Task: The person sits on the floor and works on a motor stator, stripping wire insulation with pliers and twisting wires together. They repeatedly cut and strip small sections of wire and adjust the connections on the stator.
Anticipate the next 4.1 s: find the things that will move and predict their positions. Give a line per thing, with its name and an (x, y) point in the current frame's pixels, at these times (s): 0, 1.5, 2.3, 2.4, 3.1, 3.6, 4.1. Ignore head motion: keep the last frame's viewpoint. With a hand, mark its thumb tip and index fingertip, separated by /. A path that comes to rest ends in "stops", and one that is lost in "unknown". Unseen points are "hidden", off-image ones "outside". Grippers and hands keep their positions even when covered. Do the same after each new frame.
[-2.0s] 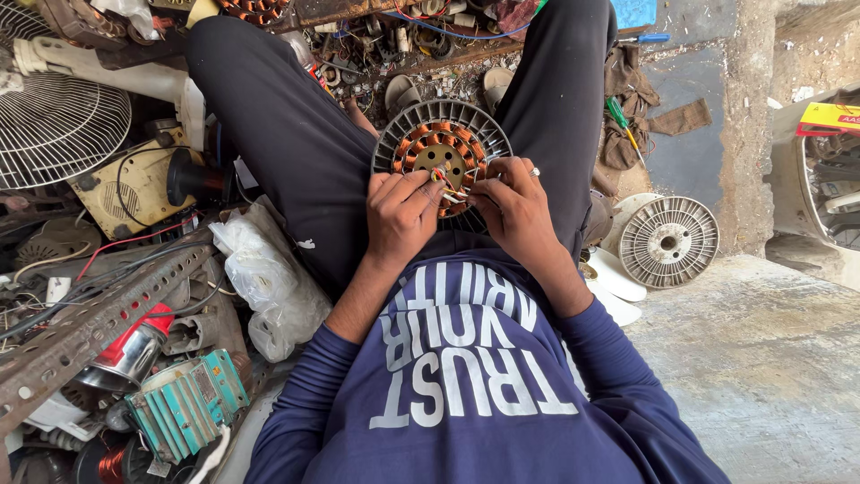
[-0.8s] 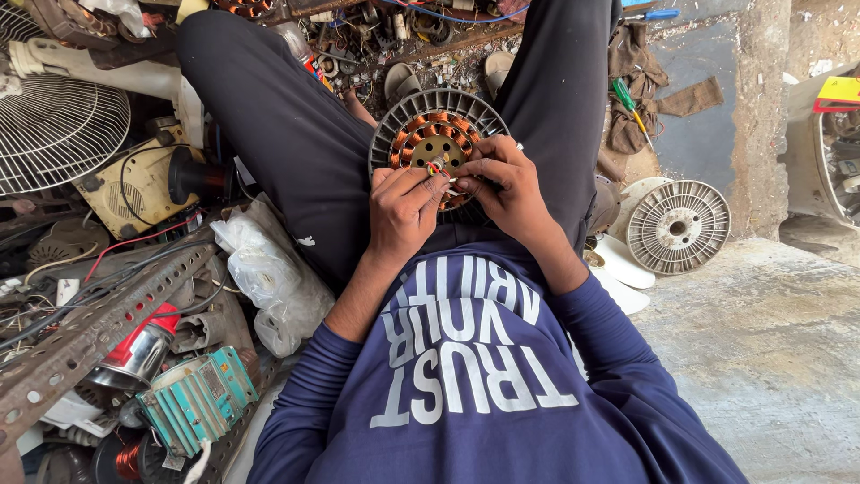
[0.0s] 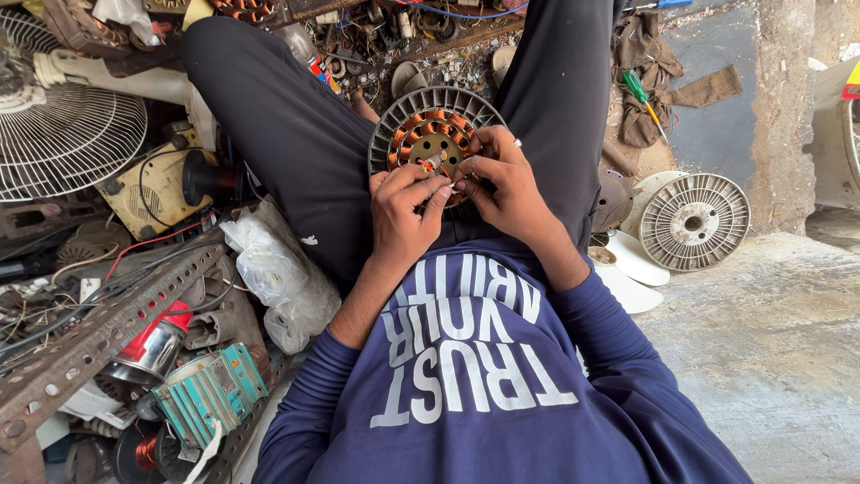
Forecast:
copper-wound motor stator with lead wires: (434, 155) (434, 151) (420, 161) (419, 167) (405, 160) (397, 157) (421, 162)
left hand: (449, 186)/(447, 181) (427, 177)/(426, 172) (359, 148)/(357, 142) (347, 119)/(345, 113) unknown
right hand: (460, 184)/(459, 175) (445, 185)/(444, 168) (481, 172)/(473, 141) (475, 173)/(469, 142) (474, 165)/(471, 152) (446, 246)/(442, 227) (491, 208)/(489, 200)

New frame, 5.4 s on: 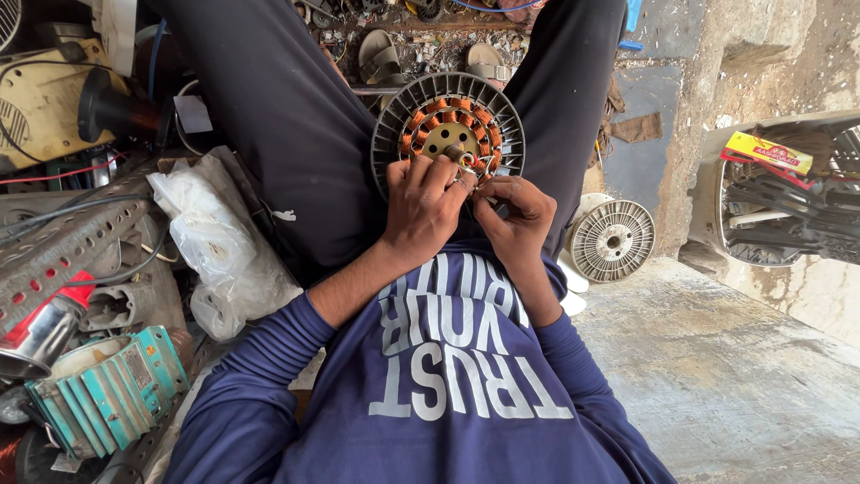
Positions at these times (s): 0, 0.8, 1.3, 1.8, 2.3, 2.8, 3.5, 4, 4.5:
left hand: (467, 185)/(469, 175) (463, 176)/(462, 173) (467, 172)/(465, 168) (468, 169)/(463, 168) (480, 180)/(479, 178) (462, 171)/(458, 165) (468, 180)/(464, 179) (473, 185)/(452, 192) (474, 177)/(464, 176)
right hand: (483, 199)/(484, 193) (486, 186)/(490, 184) (483, 181)/(487, 173) (478, 182)/(493, 172) (485, 193)/(508, 196) (481, 187)/(495, 187) (485, 185)/(486, 173) (479, 191)/(482, 180) (488, 196)/(491, 179)

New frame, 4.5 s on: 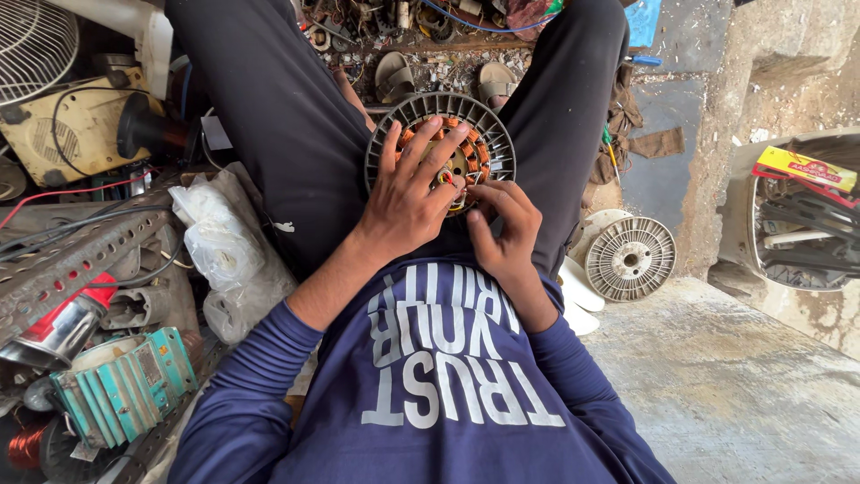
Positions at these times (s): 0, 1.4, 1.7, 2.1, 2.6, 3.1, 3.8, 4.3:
copper-wound motor stator with lead wires: (441, 161) (426, 164) (427, 161) (425, 161) (423, 163) (427, 160) stops
left hand: (458, 188)/(449, 188) (452, 187)/(452, 180) (445, 194)/(437, 187) (451, 195)/(438, 193) stops
right hand: (472, 207)/(473, 191) (472, 189)/(473, 180) (476, 197)/(476, 178) (469, 195)/(471, 188) (460, 201)/(456, 195) (466, 190)/(467, 184) (466, 207)/(465, 194) (472, 206)/(474, 194)

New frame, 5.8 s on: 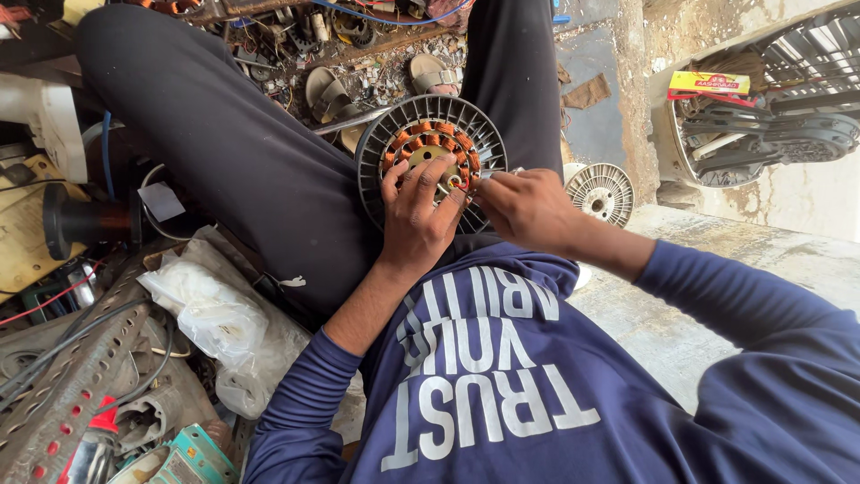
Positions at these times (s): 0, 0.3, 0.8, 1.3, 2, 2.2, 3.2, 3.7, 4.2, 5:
copper-wound motor stator with lead wires: (430, 168) (430, 165) (430, 165) (433, 165) (440, 161) (444, 160) (446, 164) (443, 164) (449, 163) (448, 158)
left hand: (460, 195)/(461, 190) (461, 194)/(459, 193) (460, 193)/(458, 190) (464, 194)/(465, 185) (471, 190)/(470, 181) (472, 190)/(470, 179) (455, 184)/(456, 177) (456, 189)/(456, 178) (449, 190)/(443, 181) (440, 177)/(442, 170)
right hand: (483, 204)/(483, 192) (488, 202)/(483, 193) (484, 198)/(482, 187) (480, 189)/(478, 198) (485, 186)/(485, 192) (491, 181)/(489, 172) (481, 185)/(485, 176) (476, 185)/(484, 176) (460, 189)/(468, 174) (452, 190)/(464, 174)

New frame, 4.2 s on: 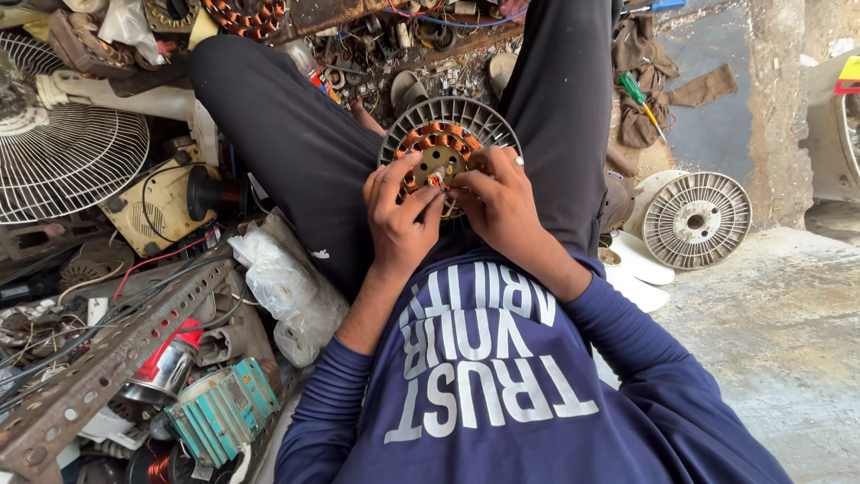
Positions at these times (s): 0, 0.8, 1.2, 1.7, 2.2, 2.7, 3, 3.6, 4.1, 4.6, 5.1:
copper-wound motor stator with lead wires: (441, 168) (443, 163) (439, 164) (437, 160) (432, 160) (428, 160) (427, 161) (422, 167) (421, 176) stops
left hand: (442, 193)/(436, 184) (436, 180)/(436, 174) (436, 180)/(432, 176) (435, 180)/(433, 174) (430, 178)/(430, 178) (430, 180)/(432, 185) (427, 182)/(430, 182) (405, 180)/(401, 164) (421, 181)/(419, 179) (417, 178)/(417, 176) (422, 193)/(417, 183)
right hand: (450, 193)/(454, 179) (445, 193)/(455, 179) (459, 195)/(453, 178) (455, 196)/(454, 176) (453, 196)/(453, 175) (449, 188)/(448, 176) (449, 193)/(449, 176) (453, 194)/(448, 176) (447, 199)/(448, 185) (445, 193)/(450, 185) (447, 221)/(441, 205)

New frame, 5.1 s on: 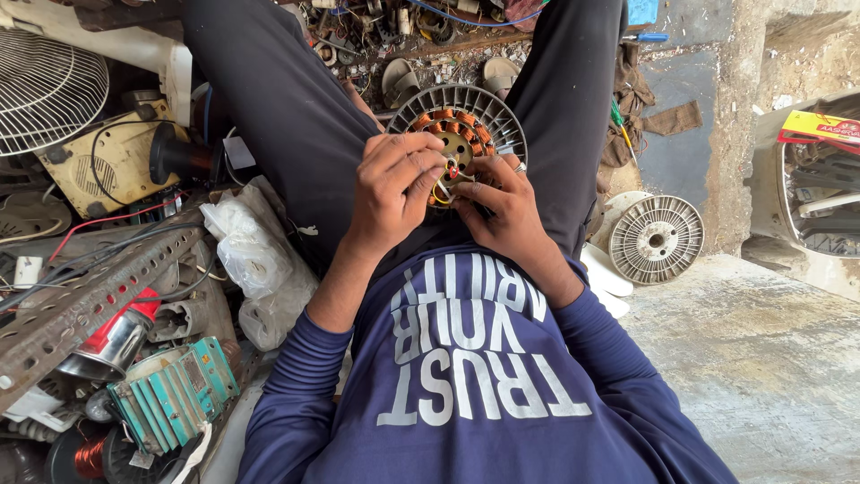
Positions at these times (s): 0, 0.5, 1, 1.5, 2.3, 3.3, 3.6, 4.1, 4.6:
copper-wound motor stator with lead wires: (447, 156) (448, 159) (453, 160) (452, 157) (452, 159) (452, 157) (453, 155) (441, 154) (435, 143)
left hand: (448, 169)/(444, 159) (457, 157)/(446, 152) (441, 160)/(428, 153) (460, 175)/(440, 165) (454, 174)/(442, 170) (451, 172)/(438, 160) (486, 200)/(493, 183) (436, 161)/(420, 154) (389, 111)/(392, 127)
right hand: (458, 205)/(457, 188) (465, 200)/(464, 187) (455, 182)/(469, 181) (453, 200)/(456, 185) (459, 197)/(466, 188) (463, 189)/(474, 185) (468, 192)/(474, 170) (464, 181)/(468, 171) (456, 181)/(456, 158)

